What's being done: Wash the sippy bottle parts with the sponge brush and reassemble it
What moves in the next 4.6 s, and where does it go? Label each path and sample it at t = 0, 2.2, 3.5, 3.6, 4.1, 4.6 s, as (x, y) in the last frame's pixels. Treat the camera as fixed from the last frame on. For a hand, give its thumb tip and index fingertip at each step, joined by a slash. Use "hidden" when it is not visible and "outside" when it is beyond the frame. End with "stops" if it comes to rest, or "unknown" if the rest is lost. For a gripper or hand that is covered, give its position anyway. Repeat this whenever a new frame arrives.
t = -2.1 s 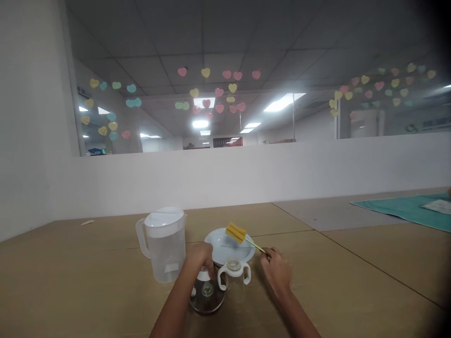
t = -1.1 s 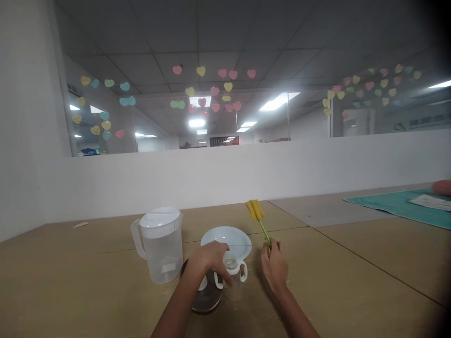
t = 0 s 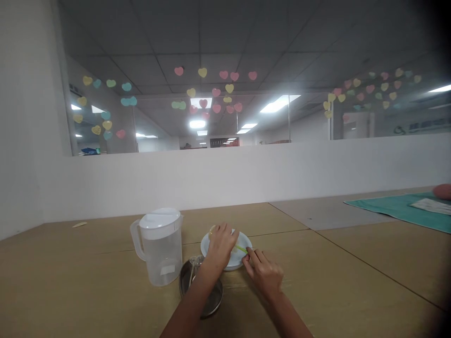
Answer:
yellow sponge brush with green handle: (236, 247) (259, 262) stops
clear bottle with white handles: (217, 237) (238, 279) stops
straw with white weighted ball: (191, 275) (190, 288) (193, 286) (193, 286) (192, 285) (188, 267)
left hand: (226, 237)/(234, 236) (201, 276)/(198, 271) (199, 278)/(194, 273) (198, 277)/(194, 273) (198, 269)/(195, 270) (192, 250)/(196, 248)
right hand: (251, 252)/(247, 249) (248, 252)/(247, 249) (252, 245)/(253, 240) (252, 245)/(252, 240) (254, 243)/(255, 242) (259, 238)/(258, 242)

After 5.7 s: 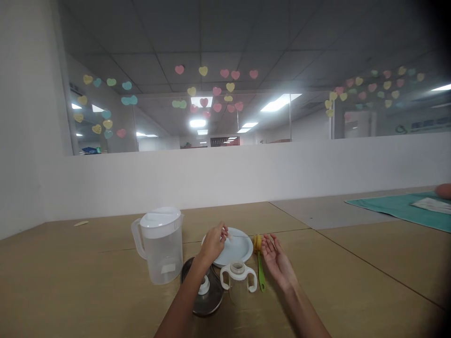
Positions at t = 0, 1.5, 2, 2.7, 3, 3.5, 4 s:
straw with white weighted ball: (225, 234) (241, 239) (235, 240) (239, 244) (242, 243) (240, 236) (231, 232)
thin wire straw brush: (242, 237) (246, 242) (245, 244) (244, 245) (246, 244) (255, 243) hidden
left hand: (222, 237)/(228, 231) (233, 242)/(244, 238) (230, 245)/(239, 234) (236, 243)/(238, 245) (239, 239)/(242, 242) (236, 234)/(238, 240) (230, 232)/(232, 236)
right hand: (272, 235)/(272, 235) (250, 244)/(248, 242) (256, 237)/(250, 236) (251, 242)/(246, 238) (248, 243)/(245, 243) (271, 241)/(271, 242) (292, 246)/(291, 252)

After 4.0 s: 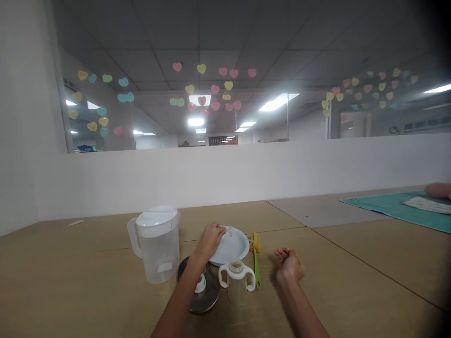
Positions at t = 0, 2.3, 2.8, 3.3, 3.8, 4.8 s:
white collar with nipple: (200, 283) (200, 283) (196, 272) (249, 260) (256, 257) (267, 251)
straw with white weighted ball: (228, 231) (234, 279) stops
left hand: (227, 231)/(229, 234) (209, 260)/(212, 256) (200, 268)/(203, 260) (245, 251)/(250, 253) unknown

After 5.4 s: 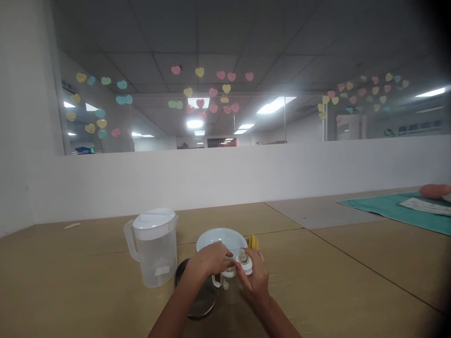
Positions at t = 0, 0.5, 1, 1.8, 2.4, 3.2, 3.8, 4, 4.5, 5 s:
clear bottle with white handles: (230, 281) (230, 281) (230, 281) (214, 280) (220, 280) (221, 280) (220, 281) (221, 280) stops
white collar with nipple: (245, 262) (244, 257) (234, 262) (227, 262) stops
left hand: (235, 263)/(233, 259) (230, 258)/(230, 247) (217, 256)/(222, 251) (225, 281)/(227, 256) (228, 289)/(233, 256) (227, 289)/(238, 254) (227, 287)/(238, 254) (227, 289)/(237, 258) (228, 290)/(236, 262) (231, 288)/(236, 264)
right hand: (239, 261)/(241, 251) (239, 258)/(242, 247) (230, 262)/(232, 248) (233, 258)/(226, 252) (238, 258)/(229, 255) (237, 257)/(226, 251) (236, 260)/(227, 254) (237, 260)/(229, 252) (239, 269)/(231, 259) (240, 260)/(235, 251)

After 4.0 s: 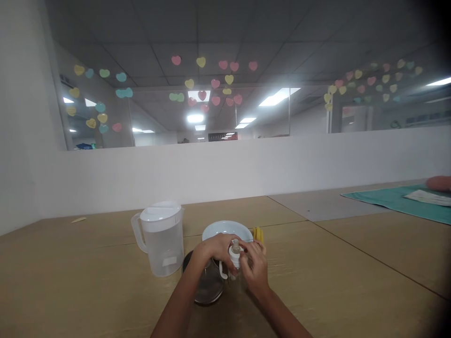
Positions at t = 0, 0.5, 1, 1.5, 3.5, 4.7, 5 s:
clear dome cap: (206, 265) (206, 265) (206, 265) (206, 265) hidden (235, 249) (235, 247)

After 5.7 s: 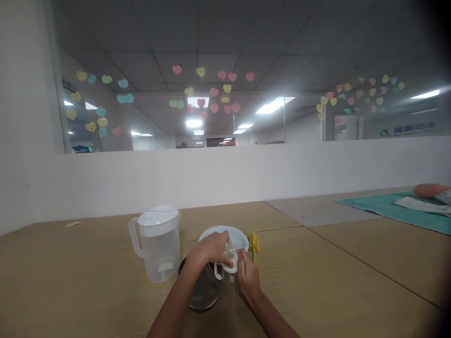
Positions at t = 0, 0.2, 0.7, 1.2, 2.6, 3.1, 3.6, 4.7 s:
white collar with nipple: (230, 261) (230, 261) (230, 261) (230, 261) (231, 259) (227, 239) (228, 222) (208, 209)
straw with white weighted ball: hidden hidden hidden hidden hidden (228, 255) (231, 247) (242, 227)
clear dome cap: (230, 253) (230, 251) (230, 233) (223, 249) hidden hidden hidden (221, 250)
left hand: (231, 267)/(229, 243) (231, 267)/(229, 243) (230, 245)/(233, 224) (215, 255)/(228, 247) (235, 248)/(229, 250) (226, 225)/(220, 233) (224, 211)/(226, 214) (203, 200)/(204, 202)
right hand: (240, 254)/(232, 257) (239, 254)/(232, 257) (240, 253)/(231, 254) (240, 252)/(232, 254) (241, 254)/(232, 255) (240, 254)/(233, 258) (237, 262)/(233, 249) (252, 243)/(249, 237)

